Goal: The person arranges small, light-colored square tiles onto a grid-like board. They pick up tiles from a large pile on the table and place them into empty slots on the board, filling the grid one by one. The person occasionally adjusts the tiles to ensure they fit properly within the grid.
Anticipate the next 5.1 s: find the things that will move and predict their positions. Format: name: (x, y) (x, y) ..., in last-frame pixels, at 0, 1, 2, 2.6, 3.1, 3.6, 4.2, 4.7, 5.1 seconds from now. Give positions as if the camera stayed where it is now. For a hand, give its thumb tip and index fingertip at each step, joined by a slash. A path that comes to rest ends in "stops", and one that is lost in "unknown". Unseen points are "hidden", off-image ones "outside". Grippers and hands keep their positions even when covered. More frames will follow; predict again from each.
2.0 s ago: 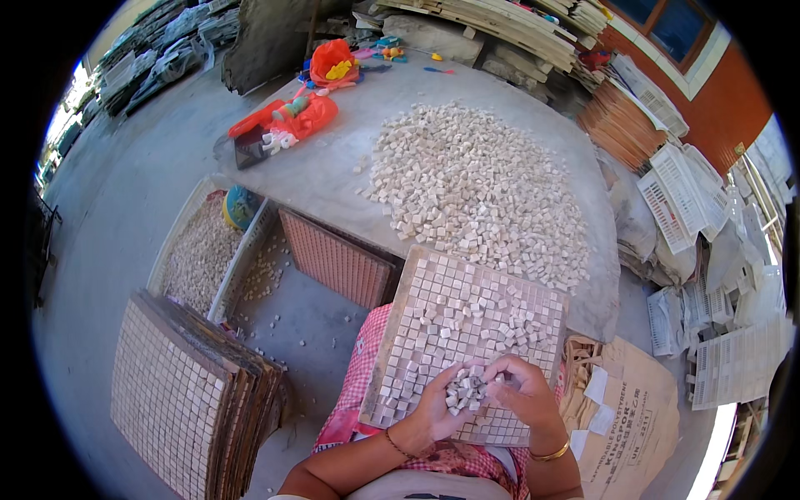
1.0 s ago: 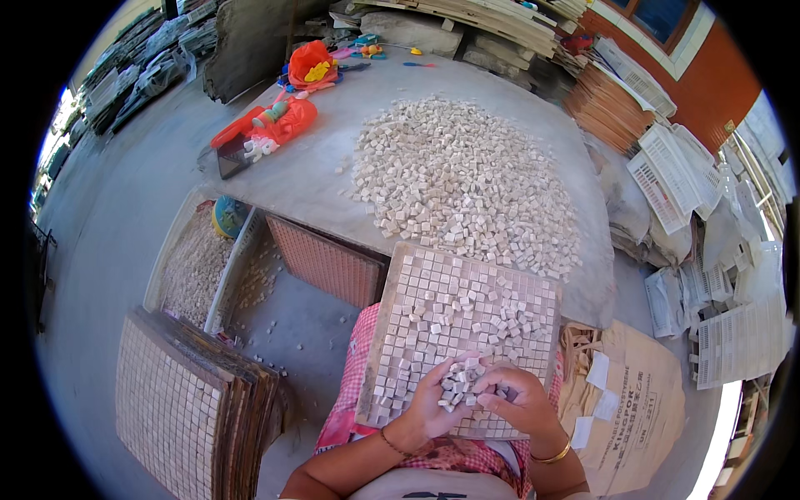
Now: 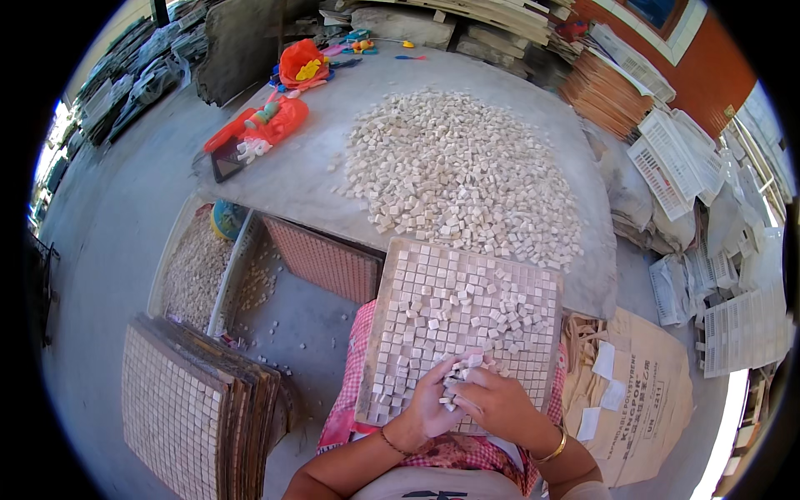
left hand: (451, 360)/(477, 354) (445, 354)/(475, 345) (439, 353)/(470, 347) (431, 350)/(449, 346) (432, 352)/(446, 349) (428, 354)/(443, 347) (430, 359)/(450, 356) (438, 362)/(457, 356) (437, 364)/(461, 350)
right hand: (460, 404)/(457, 395) (458, 414)/(447, 400) (461, 395)/(465, 375) (465, 399)/(470, 385) (481, 393)/(490, 378) (485, 391)/(487, 376) (473, 387)/(479, 374) (475, 389)/(479, 383) (483, 388)/(486, 377)

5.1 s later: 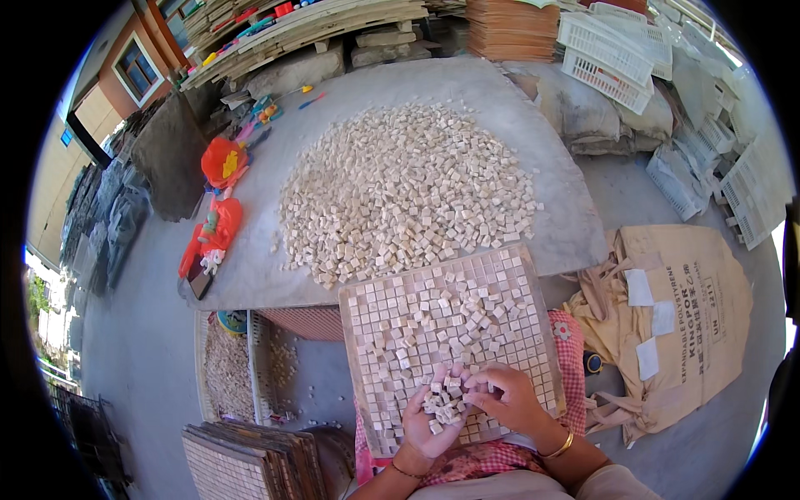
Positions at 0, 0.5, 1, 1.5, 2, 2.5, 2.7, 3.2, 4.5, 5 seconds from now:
left hand: (421, 387)/(443, 365) (427, 388)/(444, 364) (439, 388)/(459, 366) (434, 387)/(454, 362) (432, 387)/(452, 363) (431, 386)/(448, 367) (428, 388)/(445, 366) (423, 386)/(439, 364) (426, 385)/(446, 363) (429, 386)/(451, 362)
right hand: (470, 398)/(472, 386) (485, 388)/(483, 384) (473, 395)/(467, 384) (470, 398)/(469, 381) (467, 387)/(467, 374) (449, 410)/(442, 388) (461, 388)/(452, 378) (484, 366)/(482, 350) (474, 397)/(468, 384) (466, 403)/(465, 388)

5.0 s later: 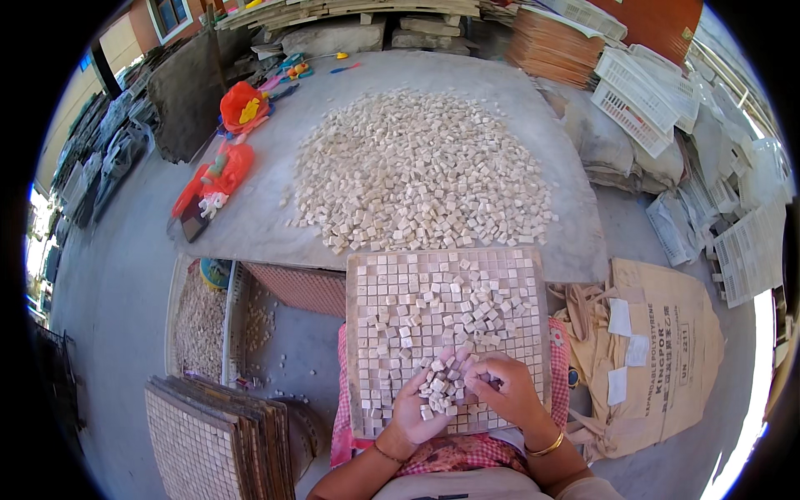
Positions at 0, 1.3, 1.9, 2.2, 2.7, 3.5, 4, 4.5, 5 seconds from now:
left hand: (427, 370)/(452, 349) (421, 366)/(440, 342) (440, 378)/(469, 363) (431, 371)/(459, 354) (430, 382)/(460, 366) (430, 371)/(458, 353) stops
right hand: (464, 391)/(465, 376) (473, 401)/(468, 395) (467, 405)/(467, 392) (504, 389)/(491, 386) (457, 393)/(457, 383) (467, 397)/(464, 384) (469, 397)/(468, 384) (448, 395)/(444, 379) (477, 393)/(475, 381)

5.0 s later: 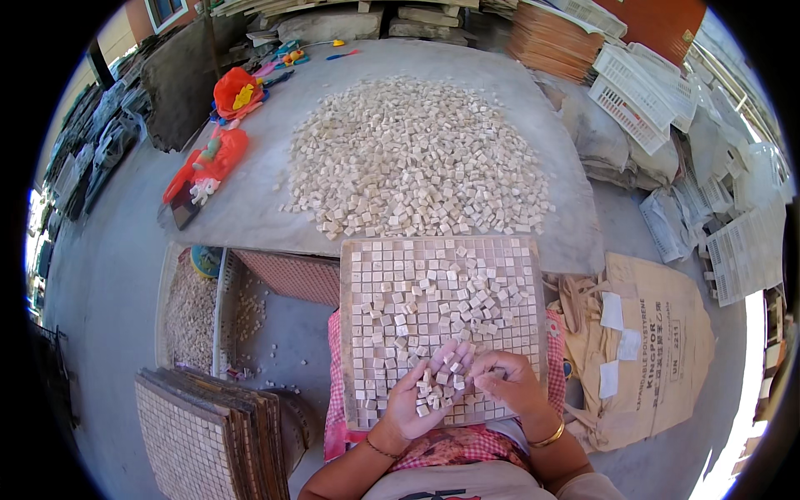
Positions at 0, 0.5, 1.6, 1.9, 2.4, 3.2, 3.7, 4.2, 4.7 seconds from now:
handful of small pale square tiles: (439, 385) (431, 387) (416, 389) (426, 387) (427, 386) (435, 391) stops
left hand: (426, 359)/(453, 342) (420, 361)/(443, 346) (407, 360)/(436, 341) (412, 360)/(440, 348) (410, 366)/(443, 350) (426, 369)/(447, 362) (409, 356)/(455, 353) (412, 359)/(458, 354) (416, 364)/(455, 360)
right hand: (475, 383)/(472, 371) (455, 375)/(457, 363) (427, 397)/(427, 383) (444, 386)/(443, 379) (445, 388)/(443, 375) (451, 388)/(448, 377) (480, 374)/(473, 369) (467, 386)/(461, 372) (465, 391)/(465, 380)

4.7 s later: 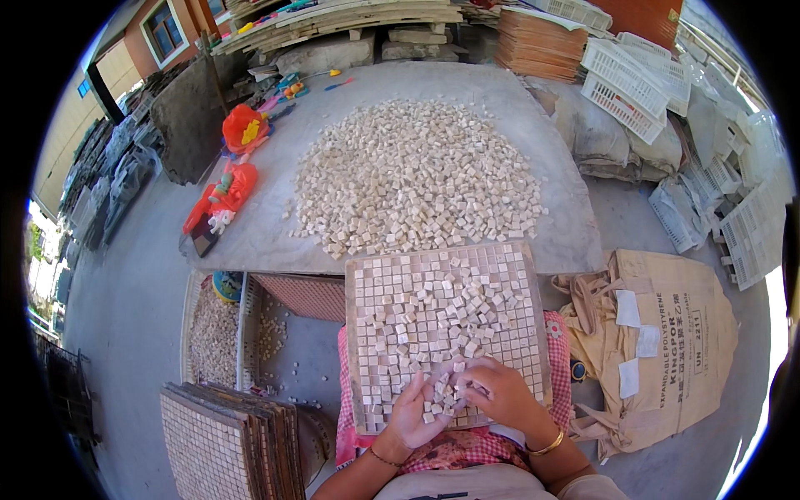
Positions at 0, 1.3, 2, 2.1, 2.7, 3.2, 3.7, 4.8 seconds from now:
handful of small pale square tiles: (442, 396) (443, 394) (443, 398) (443, 399) (389, 429) (387, 425) (387, 425) (340, 412)
single small pale square tile: hidden hidden hidden hidden (430, 356) (464, 355) (474, 352) hidden
left hand: (418, 369)/(456, 365) (413, 366)/(453, 360) (424, 371)/(455, 365) (431, 380)/(455, 372) (388, 410)/(397, 418) (382, 404)/(392, 407) (381, 406)/(391, 405) (329, 389)/(339, 388)
right hand: (464, 393)/(463, 382) (470, 377)/(454, 372) (461, 385)/(459, 372) (462, 387)/(460, 375) (434, 364)/(432, 348) (474, 354)/(460, 352) (464, 360)/(461, 349) (524, 337)/(519, 332)

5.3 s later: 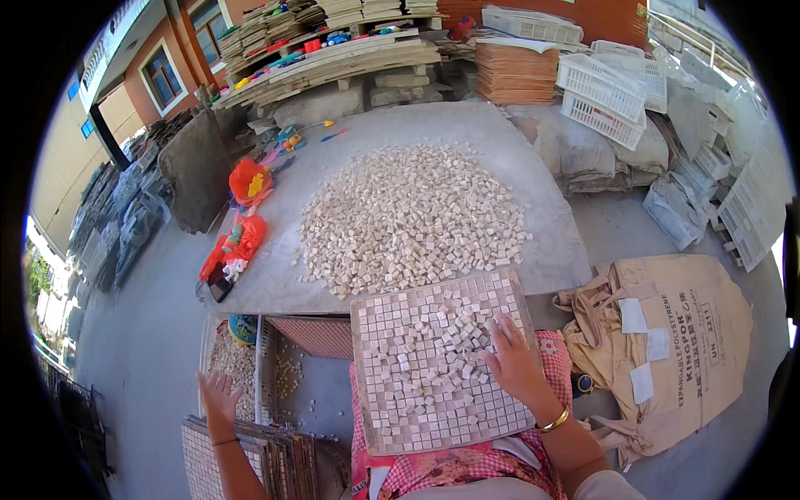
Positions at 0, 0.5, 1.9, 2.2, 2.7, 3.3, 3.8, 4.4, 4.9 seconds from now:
square grid board for mosaic tiles: (448, 361) (448, 361) (448, 361) (448, 361) (446, 374) (444, 388) (447, 372) (439, 362) (446, 354)
left hand: (196, 376)/(218, 376) (328, 404)/(341, 395) (243, 374)/(244, 372) (297, 388)/(292, 376) (349, 405)/(354, 394) (340, 419)/(347, 405) (347, 408)/(353, 394) (356, 396)/(347, 380) (455, 366)/(442, 323)
right hand: (481, 354)/(490, 325) (448, 404)/(445, 384) (508, 384)/(511, 371) (533, 361)/(538, 349) (545, 371)/(540, 357) (552, 379)/(545, 365) (548, 366)/(541, 354) (538, 355)/(538, 349) (526, 361)/(530, 356)

